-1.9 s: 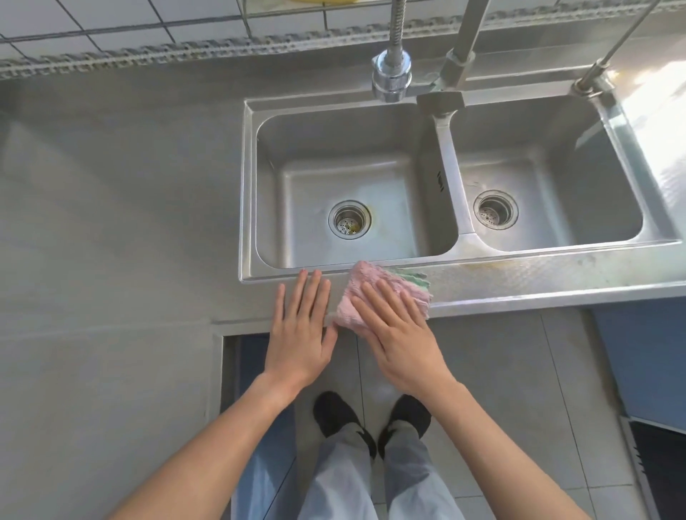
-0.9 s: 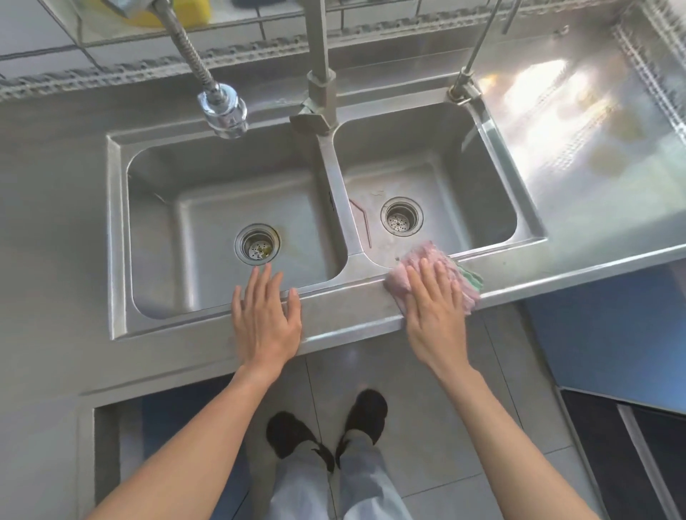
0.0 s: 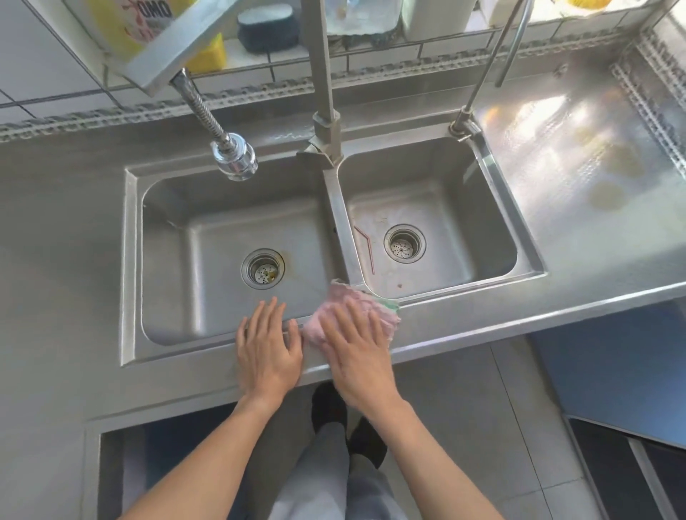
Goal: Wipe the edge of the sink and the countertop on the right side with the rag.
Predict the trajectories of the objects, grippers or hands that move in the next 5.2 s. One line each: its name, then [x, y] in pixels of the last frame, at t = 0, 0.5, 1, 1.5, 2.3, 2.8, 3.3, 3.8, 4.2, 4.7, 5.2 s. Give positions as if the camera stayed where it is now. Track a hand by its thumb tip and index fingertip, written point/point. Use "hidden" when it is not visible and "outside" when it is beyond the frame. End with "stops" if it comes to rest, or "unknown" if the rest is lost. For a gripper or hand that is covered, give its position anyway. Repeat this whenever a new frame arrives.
pink and green rag: [352, 318] [491, 304] [487, 320] [473, 299] [604, 289] [584, 260] [657, 241] [683, 255] [636, 226] [647, 211] [649, 204]
left hand: [288, 323]/[280, 306] [362, 312]/[362, 285] [381, 315]/[382, 292] [422, 297]/[429, 272] [504, 278]/[480, 265] [507, 277]/[483, 265] [516, 250]/[493, 231] [544, 207]/[497, 198] [542, 207]/[497, 195] [540, 207]/[498, 195] [548, 205]/[498, 197]
right hand: [330, 341]/[327, 314] [465, 320]/[472, 290] [468, 346]/[464, 313] [457, 330]/[446, 300] [590, 319]/[580, 287] [559, 285]/[562, 253] [626, 252]/[641, 227] [667, 272]/[664, 246] [615, 247]/[618, 220] [623, 209]/[632, 198] [640, 202]/[641, 189]

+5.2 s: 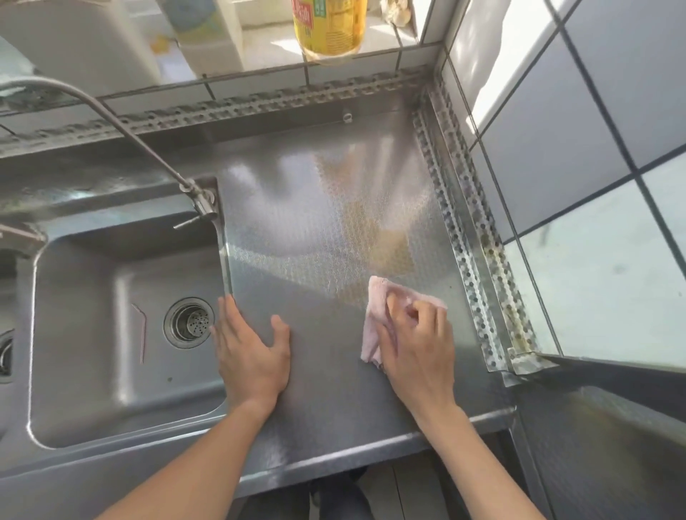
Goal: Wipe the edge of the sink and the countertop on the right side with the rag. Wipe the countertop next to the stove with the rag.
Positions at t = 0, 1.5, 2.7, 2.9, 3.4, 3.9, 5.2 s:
pink and green rag: [399, 318] [370, 195] [367, 235] [395, 184] [373, 333] [323, 337] outside
left hand: [274, 318]/[226, 300] [277, 318]/[230, 300] [276, 317]/[227, 300] [275, 316]/[228, 299] [268, 330]/[228, 304] [251, 398]/[237, 363] [218, 494]/[235, 463]
right hand: [384, 317]/[399, 295] [352, 203]/[350, 180] [360, 255]/[354, 231] [373, 192]/[382, 164] [371, 374]/[363, 335] [297, 375]/[301, 331] outside

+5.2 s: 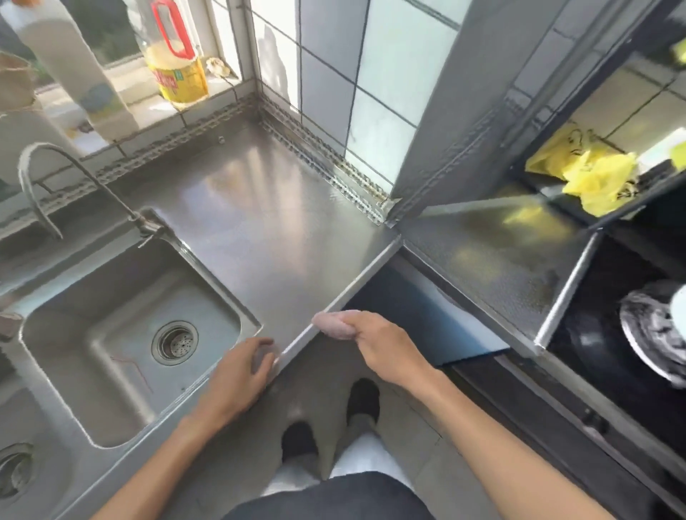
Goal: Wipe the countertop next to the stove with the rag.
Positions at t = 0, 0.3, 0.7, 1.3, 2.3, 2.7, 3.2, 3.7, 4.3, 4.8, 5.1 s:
pink and green rag: [336, 324] [437, 385] [545, 469] [617, 344] [542, 306] [532, 307] [517, 290] [510, 277] [525, 244] [546, 250] [477, 243]
left hand: [270, 358]/[271, 343] [298, 396]/[309, 389] [359, 382]/[373, 380] [460, 296]/[458, 295] [449, 233]/[430, 215] [444, 234]/[430, 213] [442, 233]/[430, 211] [443, 234]/[430, 212] [447, 233]/[432, 212] [444, 216]/[438, 198] [440, 218]/[437, 197]
right hand: [367, 335]/[331, 325] [457, 410]/[435, 375] [548, 503]/[546, 460] [618, 357]/[616, 332] [516, 314]/[532, 297] [515, 315]/[528, 298] [503, 300]/[511, 282] [499, 287]/[507, 270] [516, 250]/[526, 239] [533, 251]/[546, 245] [474, 261]/[481, 237]

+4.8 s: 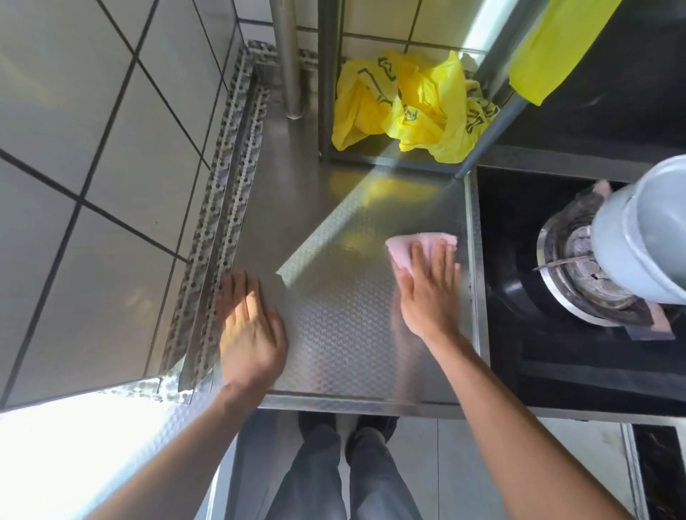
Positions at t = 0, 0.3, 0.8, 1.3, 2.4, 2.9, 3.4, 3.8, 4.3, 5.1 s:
pink and green rag: [421, 255] [336, 313] [318, 235] [377, 257] [321, 286] [317, 198] [309, 194] [327, 223] [331, 235] [408, 252]
left hand: [269, 308]/[247, 280] [268, 310]/[245, 280] [267, 306]/[249, 279] [284, 349]/[256, 306] [285, 309]/[272, 278] [295, 294]/[280, 261] [298, 296]/[283, 265] [297, 297]/[280, 264] [296, 297]/[278, 264] [344, 285]/[330, 250]
right hand: [408, 270]/[418, 244] [347, 342]/[335, 303] [317, 259]/[315, 232] [380, 282]/[376, 248] [338, 312]/[320, 278] [313, 219]/[309, 191] [316, 216]/[308, 193] [343, 242]/[326, 222] [338, 259]/[329, 231] [416, 282]/[408, 247]

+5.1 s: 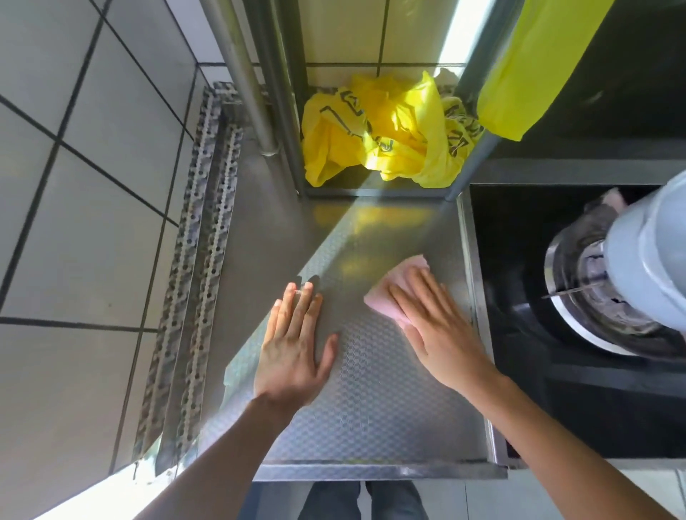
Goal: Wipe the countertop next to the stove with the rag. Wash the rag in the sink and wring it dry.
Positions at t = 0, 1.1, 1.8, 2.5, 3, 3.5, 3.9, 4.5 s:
pink and green rag: [400, 291] [427, 292] [417, 330] [416, 356] [422, 437] outside outside outside
left hand: [333, 333]/[315, 295] [328, 343]/[308, 300] [299, 422]/[288, 374] [300, 423]/[289, 376] [264, 488]/[274, 456] outside outside outside
right hand: [412, 322]/[399, 285] [413, 313]/[420, 278] [405, 355]/[412, 316] [412, 381]/[411, 340] [457, 447]/[419, 410] outside/[552, 497] outside outside

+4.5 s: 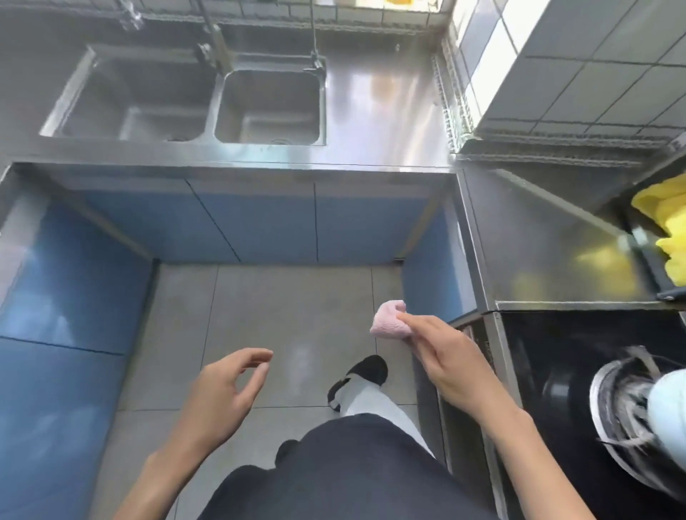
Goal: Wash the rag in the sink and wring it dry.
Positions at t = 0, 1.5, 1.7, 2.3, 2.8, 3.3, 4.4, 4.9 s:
pink and green rag: [391, 321] [81, 225] [83, 195] [66, 109] [124, 61] [131, 59] [130, 77] [138, 78]
left hand: [265, 367]/[272, 359] outside outside outside [31, 93]/[34, 86] [105, 69]/[110, 65] [125, 68]/[124, 65] [134, 66]/[135, 64]
right hand: [414, 337]/[398, 314] [97, 230]/[91, 220] [97, 201]/[92, 191] [79, 120]/[69, 100] [135, 64]/[129, 56] [136, 57]/[133, 59] [200, 52]/[209, 65] [201, 57]/[208, 67]

